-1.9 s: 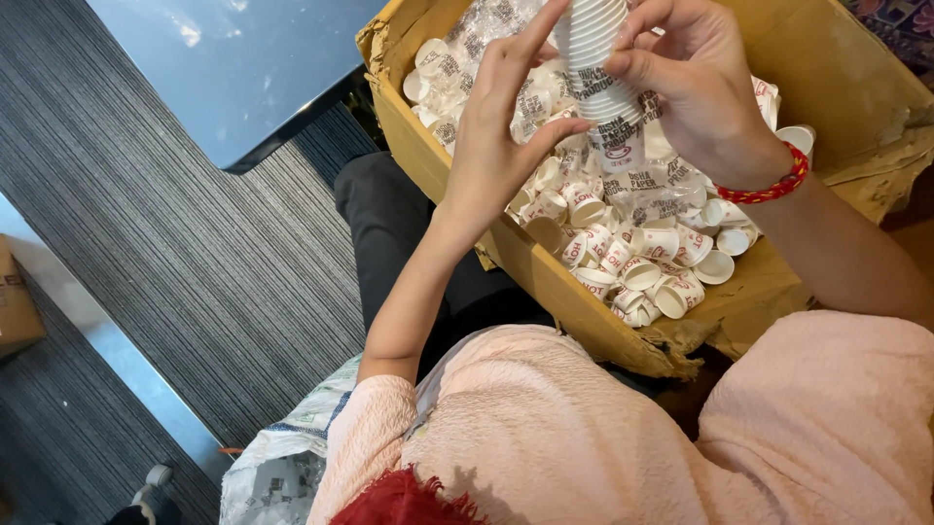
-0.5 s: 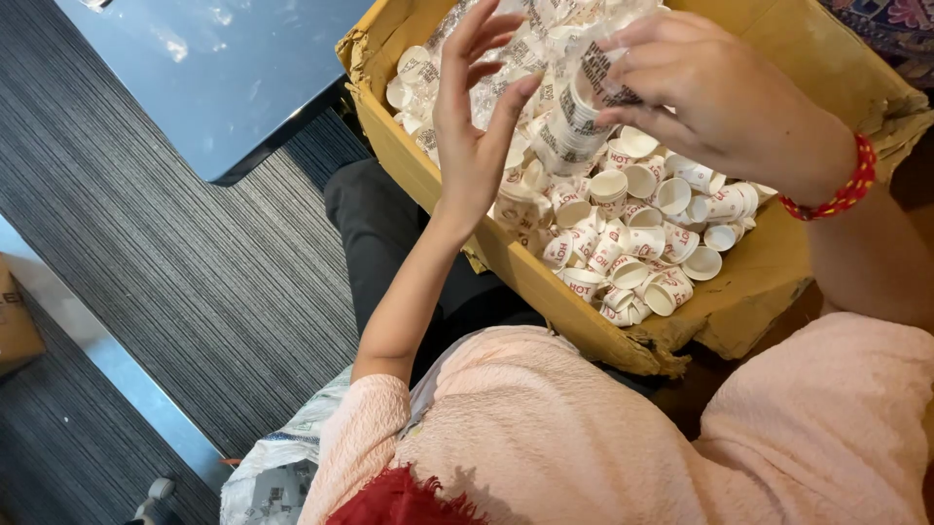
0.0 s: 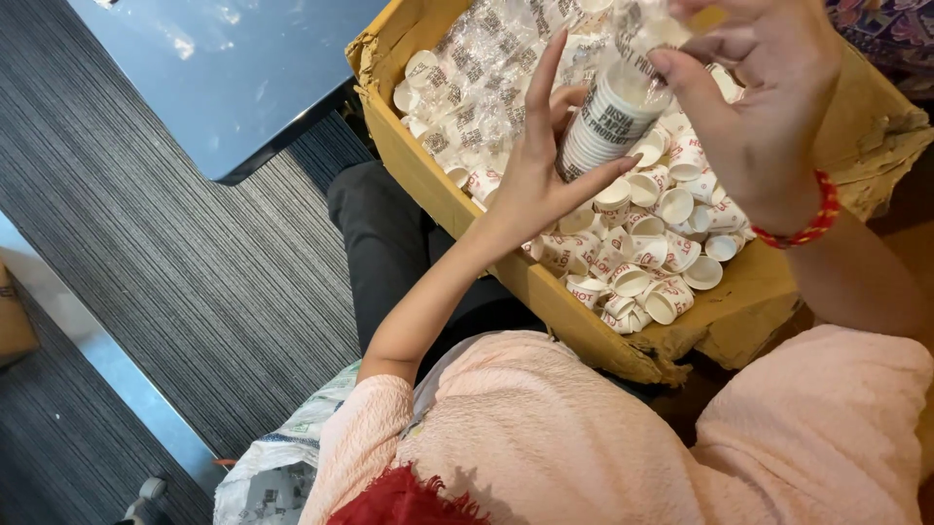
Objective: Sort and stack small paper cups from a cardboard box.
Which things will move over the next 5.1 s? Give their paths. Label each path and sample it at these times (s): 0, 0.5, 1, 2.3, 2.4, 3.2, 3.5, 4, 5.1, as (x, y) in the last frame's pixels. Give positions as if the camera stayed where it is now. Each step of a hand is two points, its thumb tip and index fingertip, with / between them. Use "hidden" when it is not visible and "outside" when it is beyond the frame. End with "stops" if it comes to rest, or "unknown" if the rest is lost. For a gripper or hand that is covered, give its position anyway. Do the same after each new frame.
stack of paper cups in printed plastic sleeve: (611, 117) (577, 215) (554, 122) (227, 54) (203, 49) outside stops
left hand: (633, 168)/(564, 42) (606, 183)/(578, 134) (468, 95)/(453, 82) (283, 94)/(221, 59) (272, 87)/(202, 53) (297, 73)/(221, 48) (463, 171)/(468, 152) (485, 194)/(498, 168) (547, 228)/(528, 148)
right hand: (655, 60)/(660, 46) (584, 199)/(576, 124) (582, 183)/(588, 123) (616, 149)/(655, 29) (619, 151)/(657, 34) (544, 256)/(524, 217) (558, 257)/(557, 239) (535, 243)/(525, 215) (572, 199)/(548, 150)

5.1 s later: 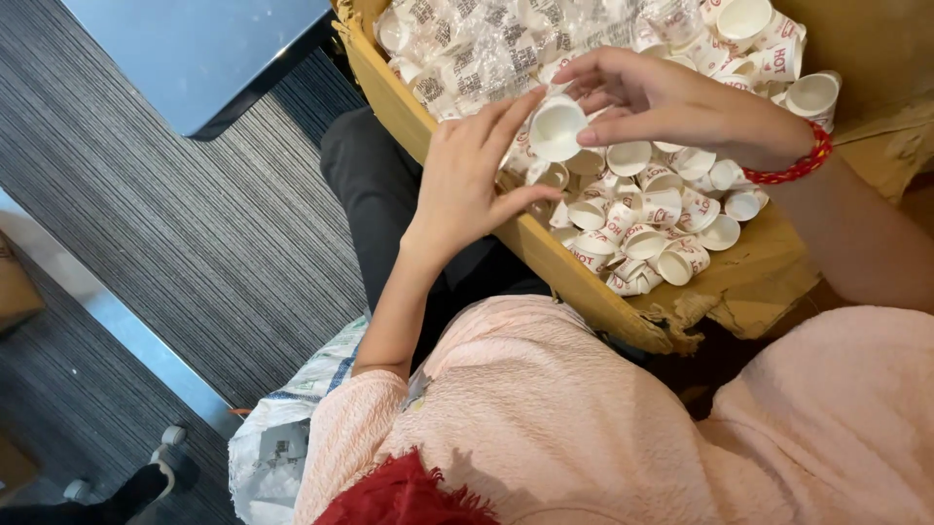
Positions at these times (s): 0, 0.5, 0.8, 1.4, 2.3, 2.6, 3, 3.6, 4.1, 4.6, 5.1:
unwrapped stack of white paper cups: (556, 131) (528, 82) (538, 113) (530, 111) (549, 140) (543, 144) (534, 140) (537, 121) (539, 125) (528, 114) (540, 116)
white paper cup with red print: hidden hidden hidden hidden hidden hidden hidden hidden hidden (572, 120) (565, 82)
left hand: (554, 180)/(530, 89) (546, 112)/(515, 29) (567, 133)/(532, 78) (561, 120)/(524, 74) (547, 183)/(587, 68) (565, 176)/(570, 101) (544, 158)/(532, 102) (559, 147)/(524, 27) (562, 148)/(560, 70) (545, 136)/(526, 54) (550, 147)/(538, 34)
right hand: (581, 146)/(553, 90) (572, 100)/(554, 104) (566, 112)/(564, 108) (555, 150)/(548, 149) (575, 128)/(568, 116) (560, 133)/(548, 127) (575, 169)/(568, 144) (562, 88)/(544, 56) (556, 106)/(535, 117) (581, 115)/(578, 112) (569, 72)/(556, 77)

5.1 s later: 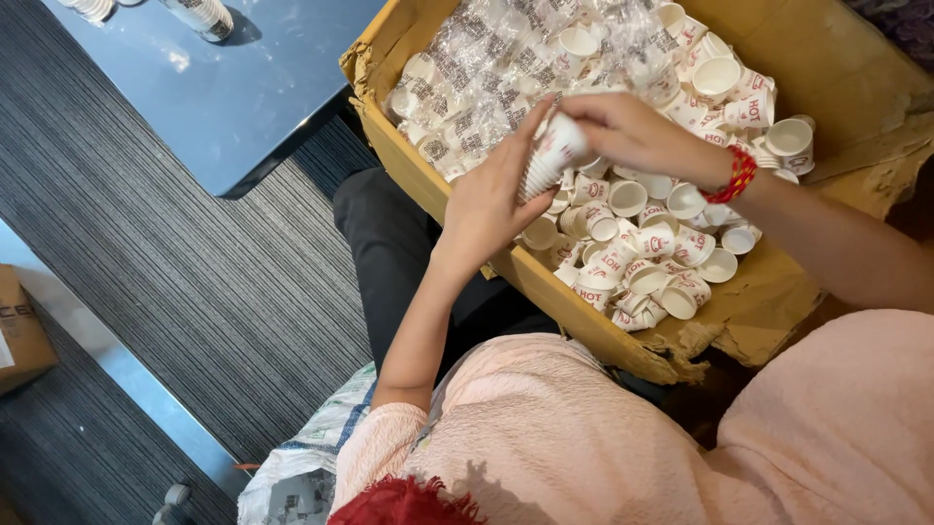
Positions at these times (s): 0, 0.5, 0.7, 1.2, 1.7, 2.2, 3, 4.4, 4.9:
unwrapped stack of white paper cups: (541, 169) (540, 166) (542, 159) (541, 162) (533, 159) (551, 139) (572, 158) (552, 133) (554, 139)
white paper cup with red print: hidden (584, 115) (554, 140) hidden hidden hidden hidden hidden hidden
left hand: (552, 195)/(537, 101) (550, 187)/(536, 128) (549, 192)/(524, 100) (543, 187)/(543, 117) (547, 180)/(524, 90) (567, 160)/(557, 85) (575, 192)/(588, 85) (564, 165)/(560, 78) (565, 172)/(566, 89)
right hand: (568, 129)/(557, 134) (578, 79)/(557, 101) (541, 115)/(507, 118) (562, 167)/(559, 149) (569, 113)/(547, 122) (577, 93)/(565, 102) (598, 132)/(587, 145) (609, 146)/(604, 135) (624, 81)/(618, 88)

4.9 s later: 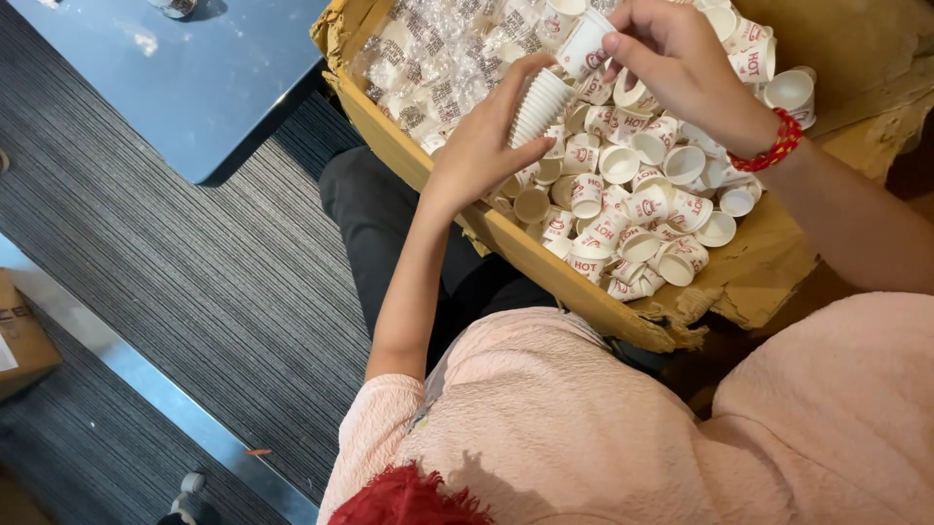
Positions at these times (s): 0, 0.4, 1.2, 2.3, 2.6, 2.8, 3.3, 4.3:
unwrapped stack of white paper cups: (537, 111) (537, 110) (541, 122) (502, 105) (492, 40) (457, 35) (472, 81) (459, 83)
left hand: (551, 146)/(547, 56) (551, 151)/(541, 33) (549, 156)/(551, 69) (427, 21)/(532, 24) (401, 37)/outside (418, 26)/(480, 7) (429, 51)/(495, 54) (412, 60)/(478, 52)
right hand: (608, 44)/(603, 52) (608, 37)/(588, 54) (562, 105)/(546, 121) (575, 76)/(556, 83) (566, 75)/(550, 83) (523, 107)/(510, 114) (513, 155)/(482, 113) (510, 147)/(478, 129)

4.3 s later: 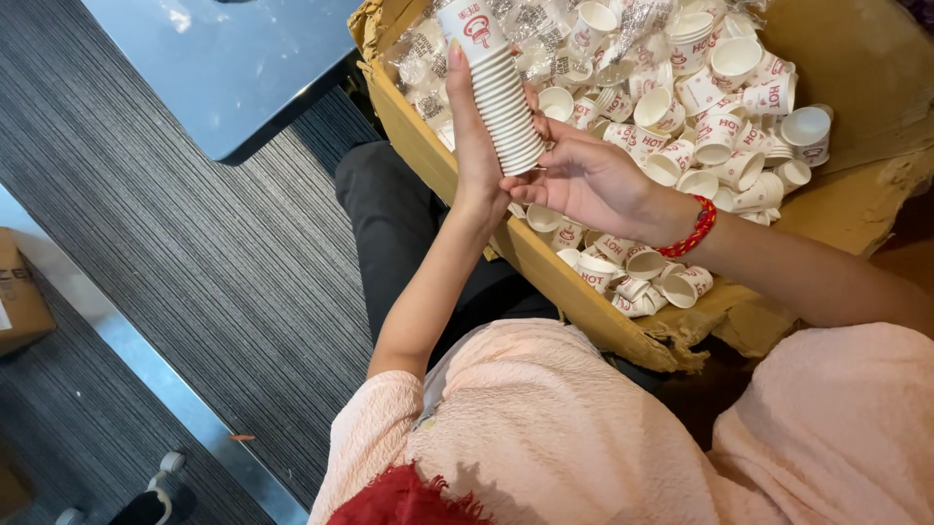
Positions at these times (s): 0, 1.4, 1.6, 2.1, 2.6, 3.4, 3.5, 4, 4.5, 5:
unwrapped stack of white paper cups: (496, 88) (494, 91) (497, 91) (502, 89) (506, 92) (512, 90) (513, 91) (514, 92) stops
left hand: (454, 59)/(518, 59) (445, 64)/(511, 54) (452, 61)/(516, 77) (460, 62)/(520, 77) (465, 59)/(522, 79) (471, 60)/(526, 78) (472, 63)/(526, 80) (477, 64)/(527, 78) (480, 62)/(528, 77) (489, 67)/(534, 83)
right hand: (539, 155)/(508, 135) (539, 149)/(506, 135) (542, 149)/(510, 136) (543, 141)/(513, 135) (540, 141)/(513, 134) (541, 137)/(512, 131) (542, 135)/(512, 128) (541, 132)/(514, 132) (544, 128)/(515, 130) (543, 123)/(512, 130)

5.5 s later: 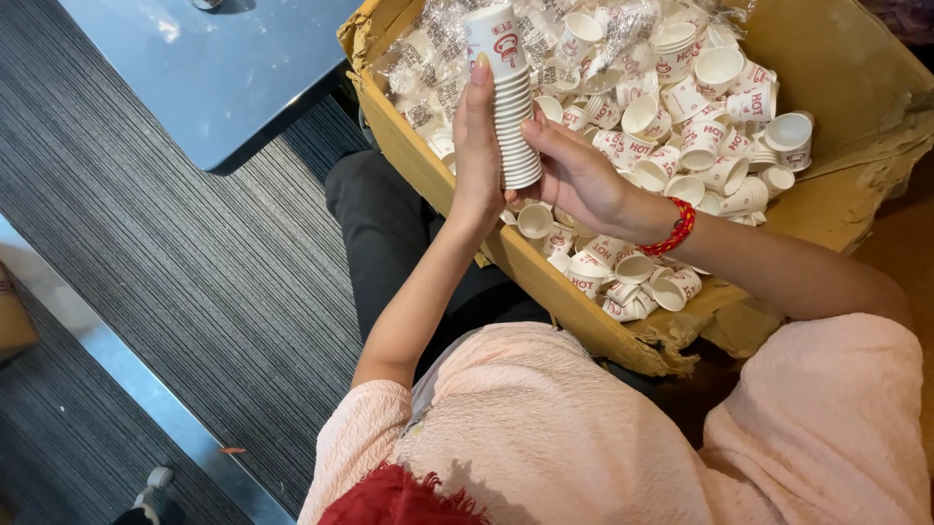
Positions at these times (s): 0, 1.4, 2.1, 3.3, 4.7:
unwrapped stack of white paper cups: (509, 98) (516, 103) (521, 105) (490, 98) (455, 90)
left hand: (478, 72)/(521, 87) (489, 77)/(525, 89) (494, 77)/(526, 89) (445, 68)/(505, 76) (409, 59)/(462, 50)
right hand: (530, 121)/(497, 128) (538, 103)/(499, 132) (544, 95)/(504, 131) (546, 133)/(553, 123) (545, 187)/(570, 168)

